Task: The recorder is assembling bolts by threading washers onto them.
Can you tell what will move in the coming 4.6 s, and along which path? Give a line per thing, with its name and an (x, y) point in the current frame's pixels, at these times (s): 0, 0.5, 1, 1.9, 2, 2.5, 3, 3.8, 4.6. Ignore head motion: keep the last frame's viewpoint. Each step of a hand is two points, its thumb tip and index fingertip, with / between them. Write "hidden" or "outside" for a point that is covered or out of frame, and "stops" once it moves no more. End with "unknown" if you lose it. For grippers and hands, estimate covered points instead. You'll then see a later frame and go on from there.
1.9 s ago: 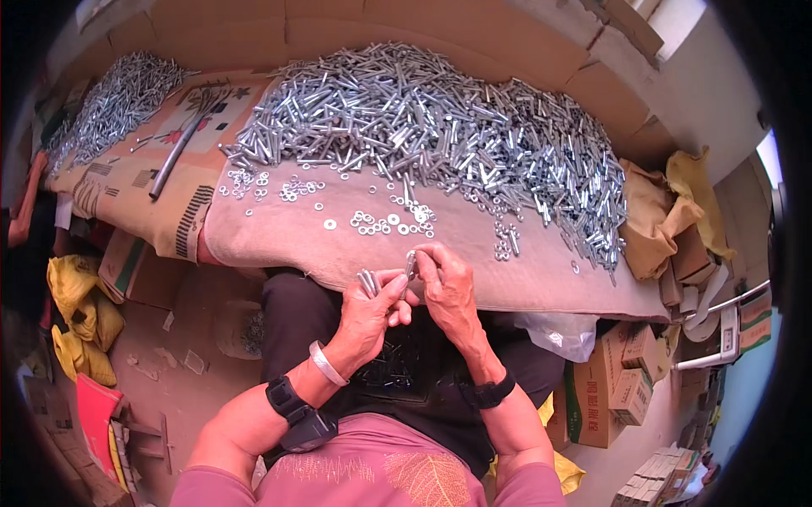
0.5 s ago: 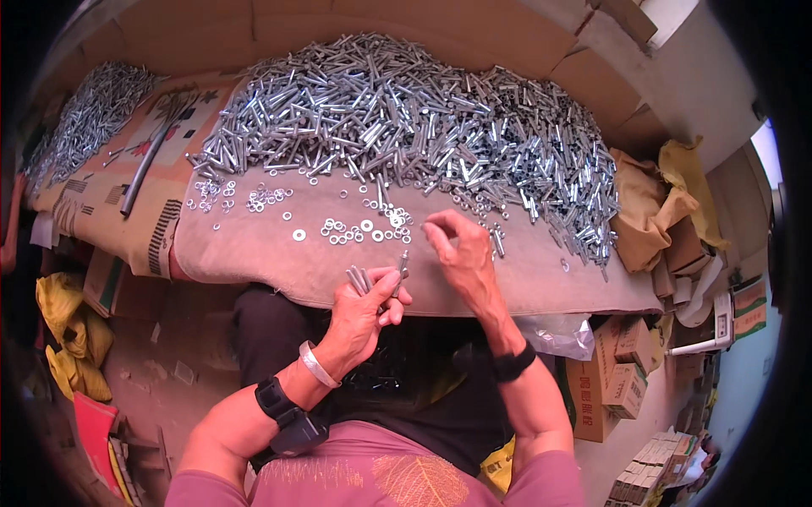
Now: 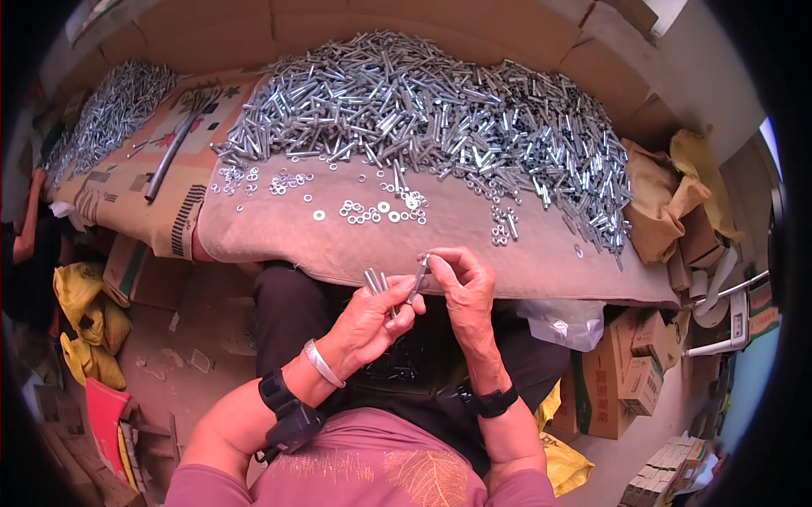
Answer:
bunch of steel bolts: (376, 281) (377, 299) (387, 302) (373, 301) (371, 300) (365, 281) (363, 276) (368, 287) (361, 299)
steel bolt: hidden hidden hidden hidden hidden (402, 287) (403, 271) (412, 283) (396, 306)
steel sleeve tube: hidden hidden hidden hidden hidden hidden hidden (444, 263) (400, 304)
small hex nut: (426, 259) (418, 276) hidden hidden hidden hidden hidden hidden hidden
left hand: (406, 278)/(423, 282) (402, 294)/(406, 289) (406, 289)/(407, 276) (398, 310)/(400, 318) (398, 311)/(399, 318) (398, 283)/(410, 285) (394, 277)/(401, 274) (400, 287)/(406, 285) (391, 301)/(404, 301)
right hand: (433, 260)/(429, 255) (424, 275)/(420, 270) (427, 244)/(395, 241) (390, 303)/(389, 293) (389, 298)/(386, 290) (410, 265)/(407, 258) (469, 179)/(471, 170) (457, 266)/(455, 261) (409, 297)/(407, 292)

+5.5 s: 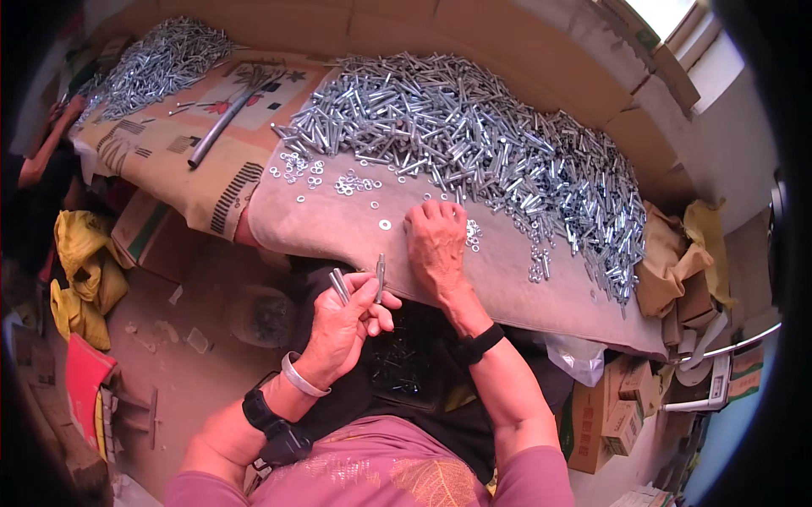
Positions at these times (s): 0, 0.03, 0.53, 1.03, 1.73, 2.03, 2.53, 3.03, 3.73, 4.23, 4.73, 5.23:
bunch of steel bolts: (340, 285) (339, 285) (336, 281) (395, 282) (449, 285) (448, 267) (453, 264) (453, 282) (442, 311) (429, 302) stops
steel bolt: (379, 276) (378, 276) (372, 273) (433, 281) (478, 295) (481, 272) (485, 265) (484, 292) (470, 307) (459, 314) (454, 301) (454, 304)
steel sleeve tube: (379, 279) (378, 278) (372, 275) (431, 285) (476, 298) (480, 274) (485, 267) (483, 294) (469, 308) (458, 314) hidden hidden
wide flat washer: (384, 224) (384, 224) (412, 245) (441, 267) (490, 288) (494, 260) (497, 254) (501, 283) (485, 307) hidden hidden hidden
small hex nut: hidden hidden hidden hidden hidden hidden hidden (496, 276) (480, 302) (469, 305) (461, 295) (457, 301)
left hand: (370, 281)/(379, 279) (369, 281)/(377, 279) (366, 276)/(373, 277) (427, 282)/(430, 285) (475, 292)/(475, 299) (476, 271)/(475, 276) (479, 265)/(479, 272) (477, 289)/(481, 298) (460, 317)/(458, 316) (454, 315)/(452, 321) (447, 307)/(448, 308) (448, 310)/(448, 311)
right hand: (412, 223)/(415, 218) (409, 222)/(414, 217) (387, 224)/(392, 222) (445, 266)/(443, 263) (492, 282)/(493, 279) (514, 253)/(512, 250) (520, 230)/(520, 227) (500, 281)/(499, 279) (484, 307)/(478, 295) (475, 307)/(469, 300) (469, 290)/(463, 291) (465, 292)/(462, 294)

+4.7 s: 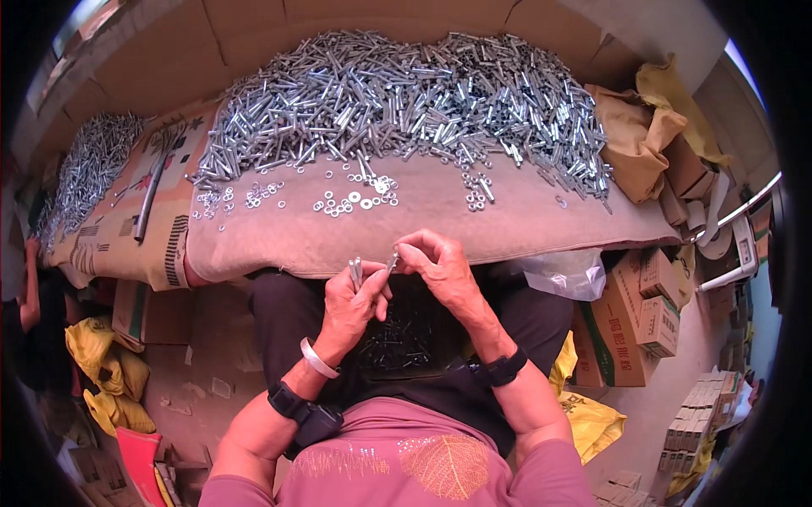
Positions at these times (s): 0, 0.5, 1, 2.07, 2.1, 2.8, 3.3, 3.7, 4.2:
bunch of steel bolts: (355, 274) (360, 276) (348, 272) (355, 263) (354, 261) (359, 266) (375, 271) (358, 270) (326, 267)
steel bolt: (391, 264) (393, 266) (377, 247) hidden hidden hidden hidden hidden hidden
steel bolt: hidden hidden hidden (390, 244) (390, 244) (392, 251) (412, 254) (389, 268) (352, 253)
steel sleeve tube: hidden hidden hidden hidden hidden hidden (424, 221) (389, 268) (353, 256)
small hex nut: (396, 255) (397, 262) (381, 238) hidden hidden hidden hidden hidden hidden
left hand: (383, 272)/(389, 272) (385, 274)/(390, 276) (368, 261)/(373, 254) (377, 259)/(388, 254) (377, 256)/(387, 252) (382, 262)/(390, 259) (400, 270)/(408, 263) (381, 267)/(393, 263) (343, 256)/(357, 255)
right hand: (400, 247)/(398, 250) (399, 250)/(401, 253) (387, 251)/(374, 243) (403, 220)/(405, 216) (407, 211)/(409, 206) (438, 170)/(441, 164) (426, 228)/(430, 204) (394, 263)/(395, 235) (368, 189)/(364, 183)

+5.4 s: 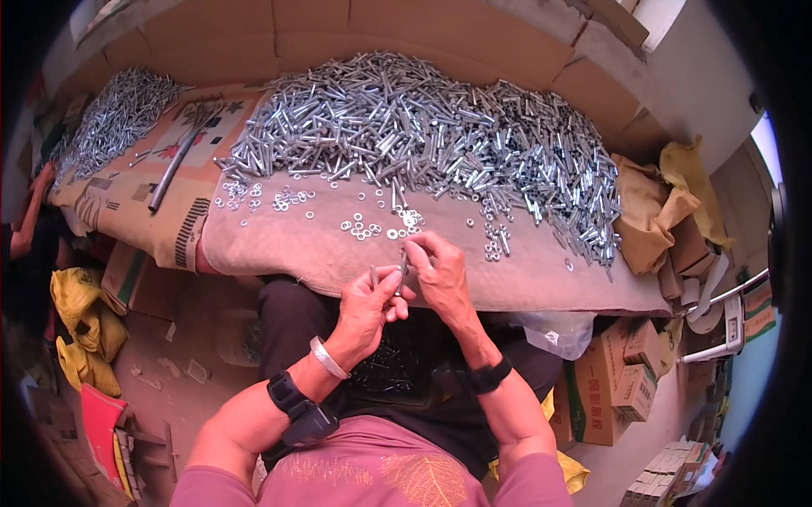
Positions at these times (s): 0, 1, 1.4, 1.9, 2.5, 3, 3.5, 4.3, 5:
bunch of steel bolts: (374, 278) (396, 286) (400, 272) (399, 268) (396, 284) (391, 297) (388, 299) (379, 305) (415, 313)
steel bolt: (402, 270) (424, 289) (430, 270) (428, 266) (426, 283) (420, 303) (420, 304) (408, 314) (431, 294)
steel sleeve tube: (402, 273) (423, 291) (429, 272) (427, 268) (425, 286) (418, 305) (418, 306) (406, 315) hidden
wide flat washer: (405, 252) (426, 256) (435, 258) (433, 252) (434, 271) (431, 291) (432, 291) (419, 303) hidden
small hex nut: hidden hidden hidden hidden (435, 264) (434, 283) (437, 285) (422, 296) (416, 282)
left hand: (392, 271)/(403, 271) (417, 284)/(428, 286) (422, 269)/(429, 272) (421, 264)/(427, 268) (418, 282)/(428, 287) (409, 300)/(423, 306) (409, 299)/(422, 302) (398, 306)/(410, 316) (425, 308)/(429, 297)
right hand: (409, 245)/(407, 243) (435, 273)/(437, 267) (455, 256)/(458, 246) (467, 226)/(471, 224) (440, 264)/(438, 262) (439, 288)/(437, 279) (449, 288)/(446, 280) (430, 301)/(428, 289) (431, 258)/(406, 262)

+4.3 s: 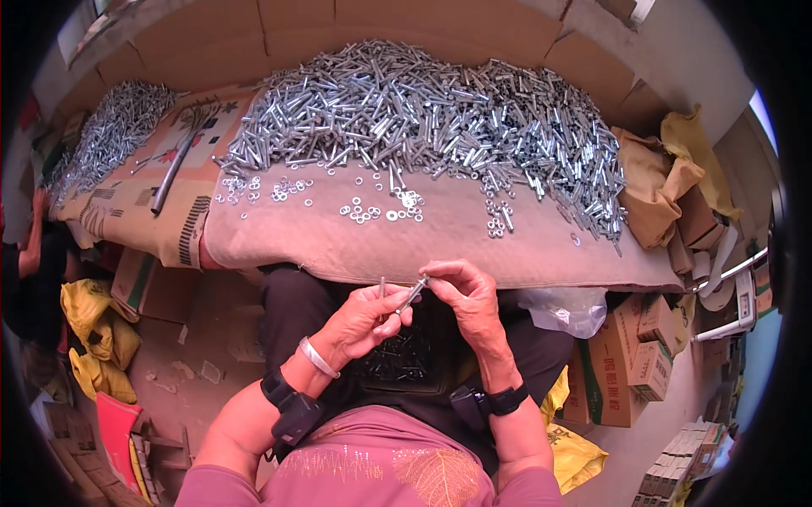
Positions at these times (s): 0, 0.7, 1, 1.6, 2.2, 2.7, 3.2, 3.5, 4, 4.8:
bunch of steel bolts: (382, 288) (419, 294) (379, 282) (400, 291) (457, 272) (436, 267) (440, 280) (430, 294) (414, 284) (394, 264)
steel bolt: (411, 295) (433, 274) (408, 260) hidden hidden hidden hidden hidden hidden hidden
steel sleeve tube: (507, 219) (507, 219) (507, 219) (507, 219) (507, 219) (485, 246) (459, 276) (434, 292) (415, 282) (393, 266)
small hex nut: (425, 276) (417, 262) (413, 256) hidden hidden hidden hidden hidden hidden hidden
left hand: (401, 288)/(414, 298) (428, 288)/(432, 276) (394, 276)/(398, 261) (406, 298)/(408, 293) (448, 276)/(455, 278) (424, 276)/(430, 278) (426, 286)/(431, 280) (427, 296)/(435, 290) (404, 286)/(412, 281) (383, 269)/(393, 270)
right hand: (433, 281)/(430, 268) (431, 237)/(407, 243) (441, 264)/(414, 252) (413, 294)/(418, 288) (468, 257)/(466, 255) (502, 224)/(509, 222) (473, 272)/(469, 265) (445, 279)/(441, 274) (428, 266)/(425, 265) (421, 230)/(422, 220)

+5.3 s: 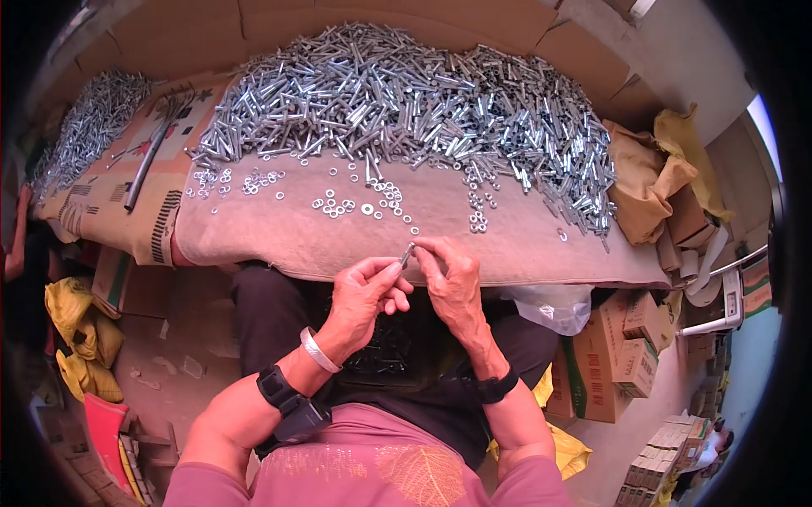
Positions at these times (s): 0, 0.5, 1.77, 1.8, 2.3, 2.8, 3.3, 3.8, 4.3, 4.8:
bunch of steel bolts: (405, 257) (407, 272) (414, 264) (414, 265) (421, 263) (421, 246) (416, 237) (410, 243) (408, 274) (402, 275)
steel sleeve tube: (403, 260) (405, 274) (415, 266) (415, 266) (421, 265) (421, 247) (414, 238) (409, 245) (405, 278) (399, 277)
wide flat washer: (412, 246) (409, 270) (419, 257) (419, 257) (424, 256) (425, 239) (419, 230) (415, 236) (416, 263) hidden
left hand: (394, 264)/(401, 263) (399, 279)/(405, 276) (405, 271)/(413, 271) (406, 271)/(413, 271) (409, 270)/(419, 273) (411, 253)/(418, 253) (405, 245)/(412, 245) (402, 251)/(409, 253) (395, 272)/(410, 277) (397, 288)/(401, 280)
right hand: (421, 253)/(420, 243) (418, 263)/(417, 260) (428, 258)/(427, 255) (429, 259)/(428, 256) (432, 253)/(430, 249) (452, 227)/(448, 222) (467, 183)/(466, 181) (456, 200)/(457, 198) (428, 255)/(426, 248) (408, 257)/(408, 257)

